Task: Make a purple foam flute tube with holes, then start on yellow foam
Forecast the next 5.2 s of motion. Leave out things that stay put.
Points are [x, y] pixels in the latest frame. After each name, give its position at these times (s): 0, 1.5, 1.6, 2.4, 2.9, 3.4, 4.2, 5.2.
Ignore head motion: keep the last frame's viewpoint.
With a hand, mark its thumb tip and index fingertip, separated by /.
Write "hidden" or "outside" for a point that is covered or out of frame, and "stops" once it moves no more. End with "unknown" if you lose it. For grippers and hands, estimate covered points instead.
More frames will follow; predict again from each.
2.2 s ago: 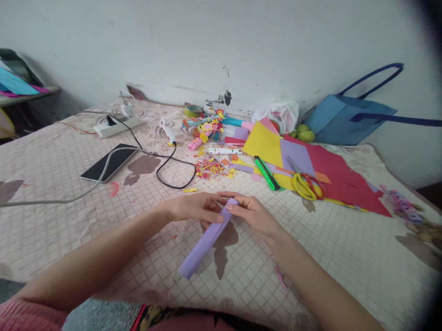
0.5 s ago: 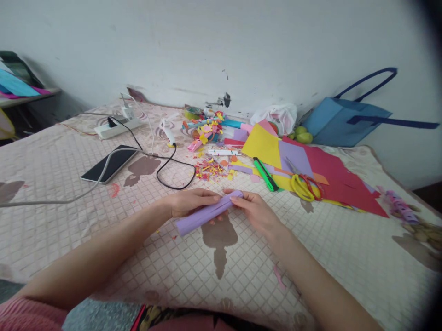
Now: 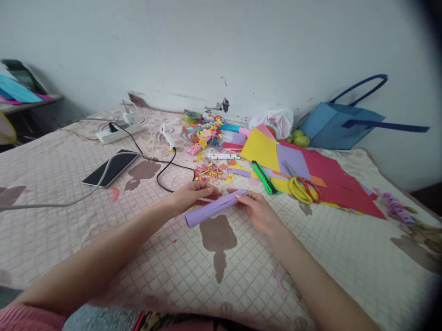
purple foam tube with holes: [216, 208] [226, 197] [225, 197] [230, 193] [228, 194] [222, 194] [222, 194] [223, 198]
left hand: [218, 189]/[219, 195] [228, 207]/[227, 200] [228, 206]/[227, 200] [226, 212]/[227, 195] [223, 213]/[223, 194] [228, 206]/[225, 199] [226, 202]/[225, 197] [225, 202]/[225, 200]
right hand: [236, 195]/[233, 194] [233, 192]/[228, 193] [234, 191]/[229, 193] [227, 197]/[227, 196] [227, 198]/[233, 208] [257, 182]/[256, 197] [250, 185]/[248, 197] [253, 189]/[245, 191]

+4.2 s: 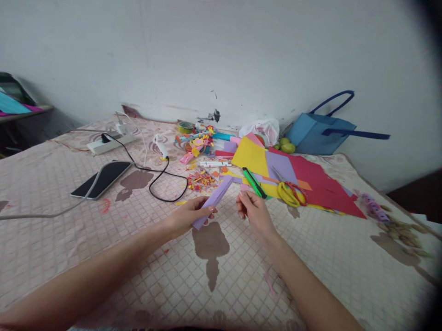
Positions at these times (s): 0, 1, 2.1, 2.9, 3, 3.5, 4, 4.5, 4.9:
purple foam tube with holes: [213, 201] [215, 205] [219, 207] [210, 213] [210, 213] [210, 211] [210, 221] [210, 218] [210, 212]
left hand: [217, 209]/[217, 204] [216, 209]/[217, 207] [222, 219]/[222, 210] [215, 205]/[215, 207] [215, 205]/[215, 206] [216, 206]/[215, 206] [219, 219]/[220, 217] [216, 217]/[218, 215] [214, 209]/[215, 208]
right hand: [240, 191]/[239, 203] [242, 195]/[235, 198] [227, 196]/[229, 205] [227, 200]/[227, 205] [227, 200]/[226, 207] [221, 205]/[222, 211] [214, 221]/[212, 223] [227, 208]/[221, 210] [244, 196]/[242, 213]

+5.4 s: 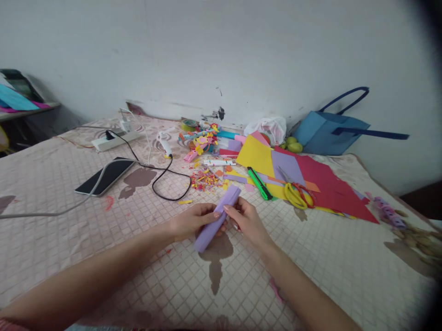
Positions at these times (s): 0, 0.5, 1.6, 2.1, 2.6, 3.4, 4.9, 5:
left hand: [224, 215]/[226, 218] [224, 220]/[228, 223] [222, 219]/[224, 225] [220, 228]/[227, 225] [221, 227]/[226, 224] [220, 225]/[226, 222] stops
right hand: [224, 205]/[228, 209] [222, 207]/[226, 210] [222, 205]/[225, 212] [223, 204]/[226, 213] [223, 205]/[224, 214] [220, 213]/[219, 214] [224, 206]/[228, 217] [222, 208]/[229, 219]

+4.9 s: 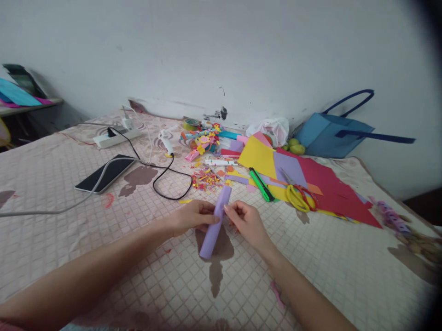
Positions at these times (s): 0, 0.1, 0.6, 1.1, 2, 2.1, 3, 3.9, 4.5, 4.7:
left hand: [224, 222]/[224, 218] [225, 224]/[224, 219] [224, 219]/[224, 217] [224, 225]/[224, 215] [221, 209]/[222, 211] [221, 212]/[223, 212] [220, 230]/[225, 219] [222, 223]/[222, 210] [223, 226]/[223, 211] [224, 229]/[224, 214]
right hand: [226, 206]/[229, 217] [223, 208]/[230, 219] [235, 203]/[233, 207] [225, 209]/[229, 218] [221, 211]/[226, 222] [222, 211]/[226, 221] [221, 211]/[225, 221] [222, 218]/[222, 212] [233, 205]/[232, 214] [225, 213]/[222, 214]

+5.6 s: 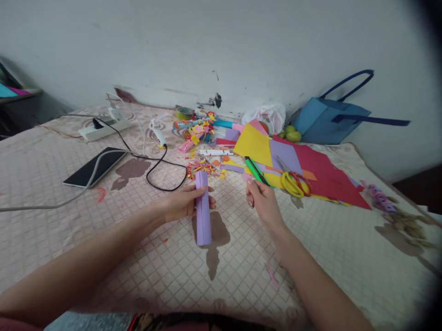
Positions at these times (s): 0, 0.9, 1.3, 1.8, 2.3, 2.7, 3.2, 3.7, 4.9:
purple foam tube with holes: [203, 208] [201, 210] [202, 208] [202, 206] [204, 213] [207, 214] [208, 221] [218, 230] [218, 230]
small pink scrap strip: [271, 275] [271, 275] [271, 275] [269, 253] [238, 162] hidden hidden hidden hidden
left hand: [208, 188]/[212, 191] [212, 197]/[214, 194] [212, 197]/[214, 194] [203, 182]/[210, 193] [208, 189]/[213, 198] [213, 196]/[213, 203] [215, 204]/[216, 208] [207, 161]/[203, 156] [208, 154]/[206, 154]
right hand: [247, 180]/[248, 196] [256, 219]/[252, 223] [270, 244]/[268, 248] [268, 249]/[273, 255] [238, 162]/[239, 170] [218, 149]/[217, 153] [206, 154]/[202, 152] [209, 142]/[204, 154] [211, 159]/[201, 157]

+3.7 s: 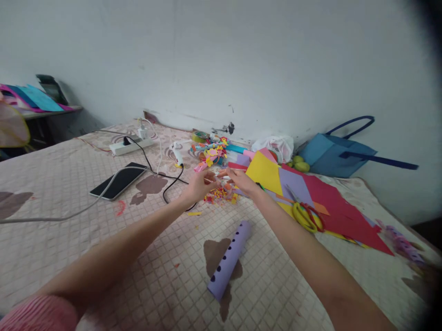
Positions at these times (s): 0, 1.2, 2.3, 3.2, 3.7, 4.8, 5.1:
purple foam tube with holes: [229, 259] [229, 259] [229, 259] [224, 251] [227, 247] stops
left hand: [223, 185]/[218, 179] [224, 178]/[223, 179] [223, 185]/[224, 189] [210, 188]/[211, 173] [234, 241]/[238, 243] [224, 242]/[224, 241] [226, 231]/[222, 236]
right hand: [225, 167]/[219, 177] [229, 184]/[217, 180] [252, 180]/[248, 177] [243, 244]/[236, 234] [243, 245]/[232, 228] [237, 259]/[225, 231] [237, 260]/[226, 230]

